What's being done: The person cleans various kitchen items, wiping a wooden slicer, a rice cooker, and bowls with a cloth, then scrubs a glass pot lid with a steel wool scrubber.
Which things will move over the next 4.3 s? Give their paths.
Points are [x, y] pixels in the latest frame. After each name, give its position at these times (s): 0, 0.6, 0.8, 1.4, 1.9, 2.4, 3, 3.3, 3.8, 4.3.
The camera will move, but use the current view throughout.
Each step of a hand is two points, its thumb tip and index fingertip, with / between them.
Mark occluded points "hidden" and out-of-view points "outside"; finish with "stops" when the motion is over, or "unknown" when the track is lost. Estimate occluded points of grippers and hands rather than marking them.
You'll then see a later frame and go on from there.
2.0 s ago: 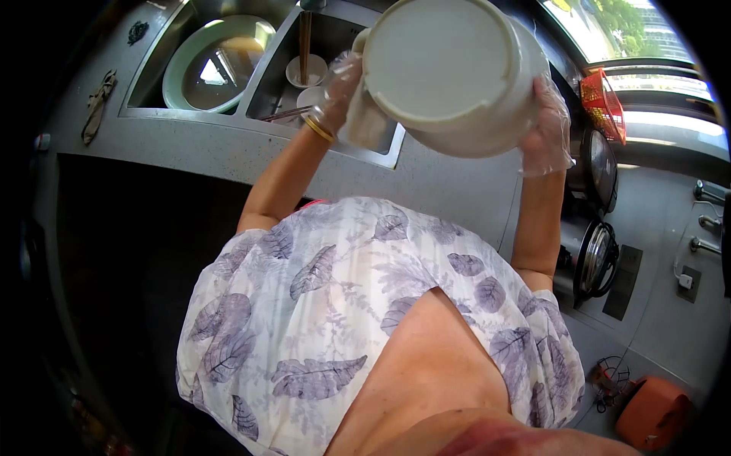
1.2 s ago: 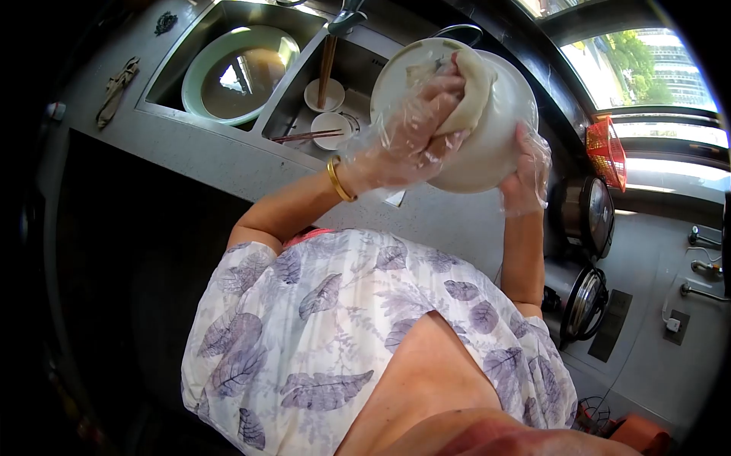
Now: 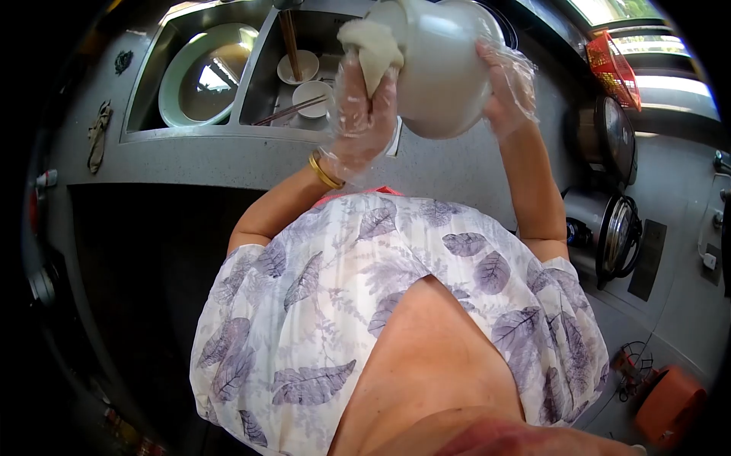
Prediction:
white ceramic inner pot: [434, 66] [428, 51] [443, 57] [526, 109] [543, 118] [546, 121] [499, 153] [495, 152] [484, 152] [513, 183]
cream wiping cloth: [371, 48] [444, 117] [374, 117] [418, 56] [527, 99] [468, 137] [431, 139] stops
left hand: [399, 78]/[392, 59] [415, 147]/[420, 140] [377, 111]/[379, 102] [433, 68]/[427, 54] [522, 131]/[538, 111] [472, 134]/[469, 125] [471, 104]/[454, 111] [458, 128]/[455, 124] [451, 126]/[447, 118] [480, 148]/[476, 146]
right hand: [471, 40]/[467, 39] [480, 29]/[465, 34] [516, 34]/[502, 28] [578, 92]/[568, 90] [572, 116]/[559, 117] [587, 134]/[590, 127] [527, 184]/[527, 173] [511, 210]/[511, 203] [561, 209]/[565, 193] [566, 233]/[569, 225]

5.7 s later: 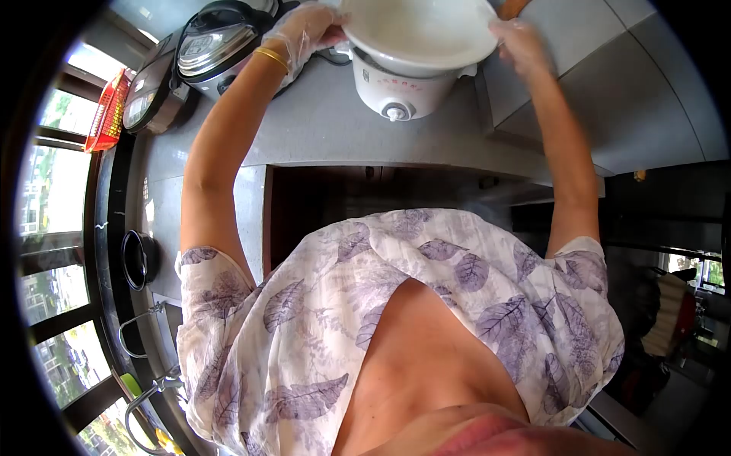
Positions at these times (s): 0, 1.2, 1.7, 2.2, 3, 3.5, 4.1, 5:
left hand: [346, 13]/[348, 20] [174, 185]/[186, 197] [169, 305]/[187, 306] [177, 324]/[167, 340] [158, 293]/[159, 289] [140, 236]/[130, 237] [152, 208]/[148, 207] outside
right hand: [491, 23]/[496, 31] outside [201, 97]/[206, 103] [159, 145]/[149, 145] [251, 81]/[241, 67] [287, 88]/[286, 75] [306, 102]/[300, 92] [268, 348]/[252, 354]

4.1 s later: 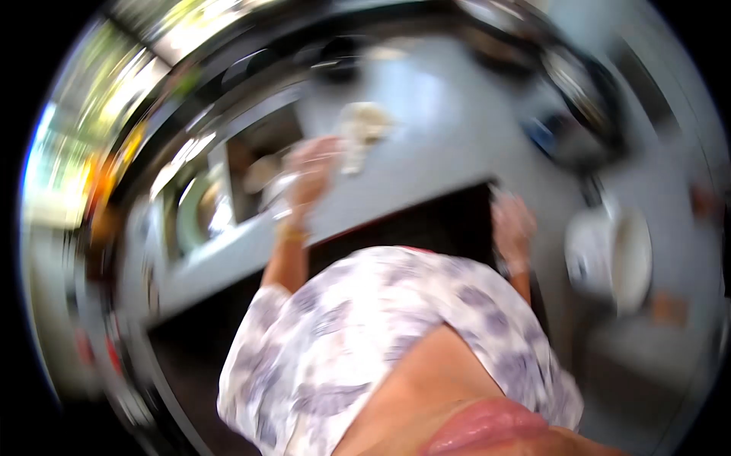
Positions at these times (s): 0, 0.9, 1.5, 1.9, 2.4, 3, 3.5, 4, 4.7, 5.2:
left hand: [330, 147]/[330, 140] [229, 400]/[231, 395] [231, 439]/[234, 436] [203, 427]/[206, 425] [188, 420]/[190, 419] [132, 378]/[134, 377] [119, 355]/[121, 357] [122, 357]/[125, 358] [112, 360]/[114, 361] [118, 367]/[118, 368]
right hand: [495, 210]/[502, 198] [284, 285]/[274, 274] [225, 361]/[220, 349] [188, 341]/[185, 331] [158, 345]/[156, 339] [137, 330]/[136, 322] [121, 295]/[122, 290] [118, 292]/[118, 287] [108, 341]/[108, 341] [118, 350]/[118, 351]

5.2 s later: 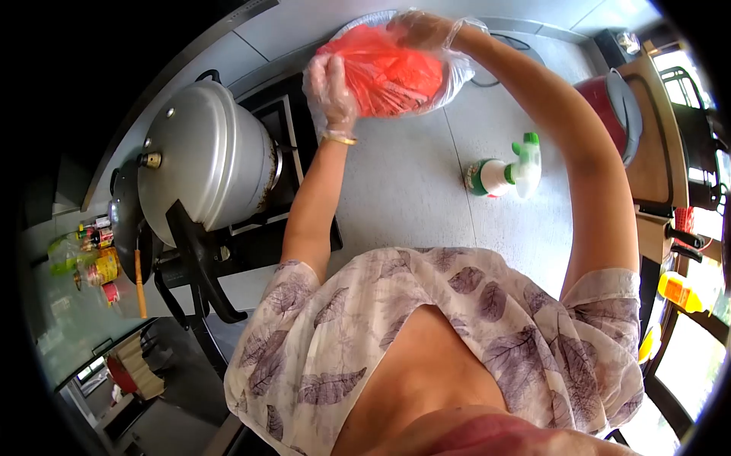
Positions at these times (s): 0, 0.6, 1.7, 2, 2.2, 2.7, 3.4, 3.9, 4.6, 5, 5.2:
red plastic bag: [383, 73] [372, 82] [426, 273] [465, 305] [476, 334] [506, 363] [572, 303] [503, 278] [503, 278] [503, 278] [462, 244]
glass lid with white knob: hidden hidden [428, 242] [459, 283] [477, 307] [509, 343] [451, 296] [508, 332] [534, 364] [527, 393] [537, 390]
left hand: [341, 64]/[335, 57] [321, 97]/[328, 106] [354, 244]/[351, 233] [436, 296]/[427, 284] [463, 318]/[437, 309] [489, 336]/[478, 338] [371, 298]/[374, 304] [471, 319]/[459, 321] [546, 320]/[537, 323] [505, 330]/[524, 319] [466, 300]/[491, 281]
right hand: [395, 39]/[388, 29] [359, 80]/[360, 68] [443, 290]/[426, 283] [453, 319]/[448, 307] [470, 338]/[465, 333] [536, 347]/[541, 350] [590, 283]/[588, 278] [588, 301]/[607, 300] [530, 403]/[541, 385] [520, 426]/[529, 415] [529, 423]/[537, 411]

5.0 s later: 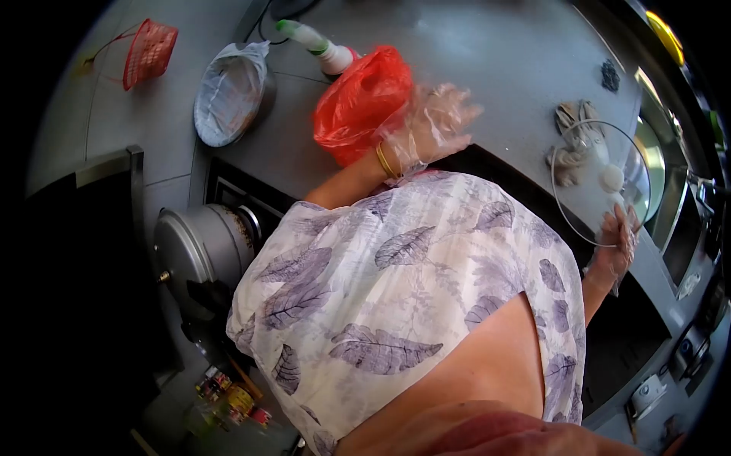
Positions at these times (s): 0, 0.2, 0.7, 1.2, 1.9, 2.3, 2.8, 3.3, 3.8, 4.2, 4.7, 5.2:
red plastic bag: [361, 103] [309, 124] [270, 112] [273, 110] [244, 157] [244, 157] [206, 182] [188, 182] [189, 178] [212, 209] stops
glass lid with white knob: [601, 182] [610, 170] [606, 156] [609, 207] [604, 205] [609, 201] [601, 173] [567, 125] [584, 175] [607, 263] [620, 223] [665, 185]
left hand: [468, 134]/[475, 107] [406, 147]/[409, 113] [316, 101]/[299, 94] [327, 117]/[325, 114] [312, 137]/[315, 152] [303, 114]/[288, 104] [228, 164]/[223, 161] [216, 162]/[212, 165] [231, 149]/[230, 152] [561, 171]/[550, 166] [628, 172]/[614, 183] [645, 134]/[642, 147]
right hand: [626, 228]/[629, 207] [633, 217]/[633, 196] [636, 199]/[633, 177] [624, 247]/[630, 233] [615, 241]/[621, 221] [620, 242]/[625, 222] [622, 220]/[627, 197] [598, 162]/[600, 138] [605, 216]/[610, 196] [608, 295]/[615, 281] [621, 267]/[627, 244] [662, 220]/[665, 209]

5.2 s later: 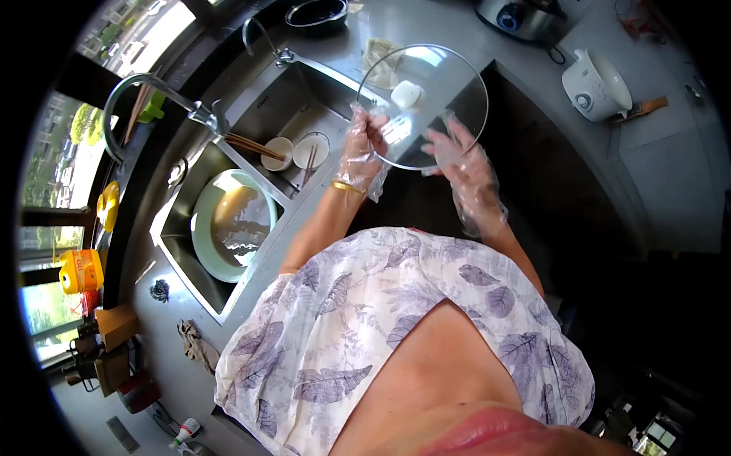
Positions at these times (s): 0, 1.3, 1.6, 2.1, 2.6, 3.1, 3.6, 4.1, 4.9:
cream wiping cloth: [380, 62] [413, 26] [364, 33] [306, 83] [326, 77] [348, 71] [372, 66] [380, 63] [326, 57]
glass lid with white knob: [420, 106] [393, 69] [402, 65] [404, 36] [417, 51] [422, 59] [417, 45] [403, 21] [412, 47]
left hand: [353, 108]/[369, 120] [415, 38]/[406, 27] [389, 30]/[378, 25] [277, 66]/[294, 61] [432, 8]/[423, 2] [437, 28]/[420, 20] [336, 29]/[347, 34] [352, 46]/[349, 50] [315, 42]/[314, 52]
right hand: [447, 160]/[449, 124] [422, 55]/[407, 46] [434, 59]/[413, 52] [470, 47]/[437, 29] [451, 43]/[425, 36] [437, 40]/[421, 36] [461, 25]/[435, 18] [470, 20]/[451, 2] [424, 41]/[423, 42]

